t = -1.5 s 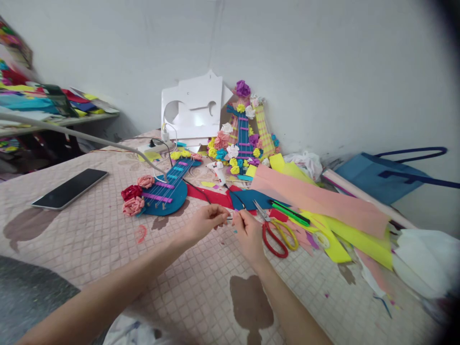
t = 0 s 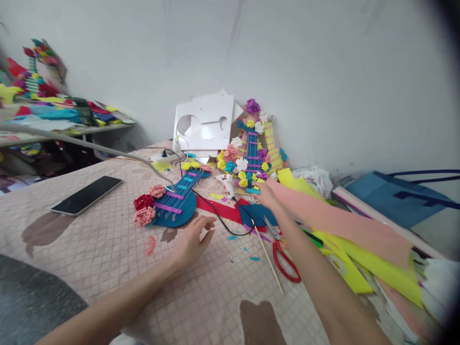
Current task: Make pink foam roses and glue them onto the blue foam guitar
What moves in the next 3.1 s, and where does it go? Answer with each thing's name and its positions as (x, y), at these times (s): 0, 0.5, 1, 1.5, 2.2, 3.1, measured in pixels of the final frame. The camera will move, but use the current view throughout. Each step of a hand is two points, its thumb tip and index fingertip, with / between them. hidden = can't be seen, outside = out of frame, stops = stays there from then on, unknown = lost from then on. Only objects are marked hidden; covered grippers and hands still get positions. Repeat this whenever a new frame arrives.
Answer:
blue foam guitar with pink and red roses: (177, 200) (177, 200) (175, 198) (170, 194) (168, 194) (165, 190)
left hand: (211, 230)/(218, 222) (210, 233)/(217, 228) (193, 215)/(200, 211) (179, 212)/(189, 207) (196, 208)/(201, 204) (189, 186)/(195, 181)
right hand: (252, 186)/(253, 185) (262, 201)/(264, 209) (271, 240)/(275, 253) (274, 241)/(279, 255) (280, 241)/(276, 247) (276, 243)/(274, 252)

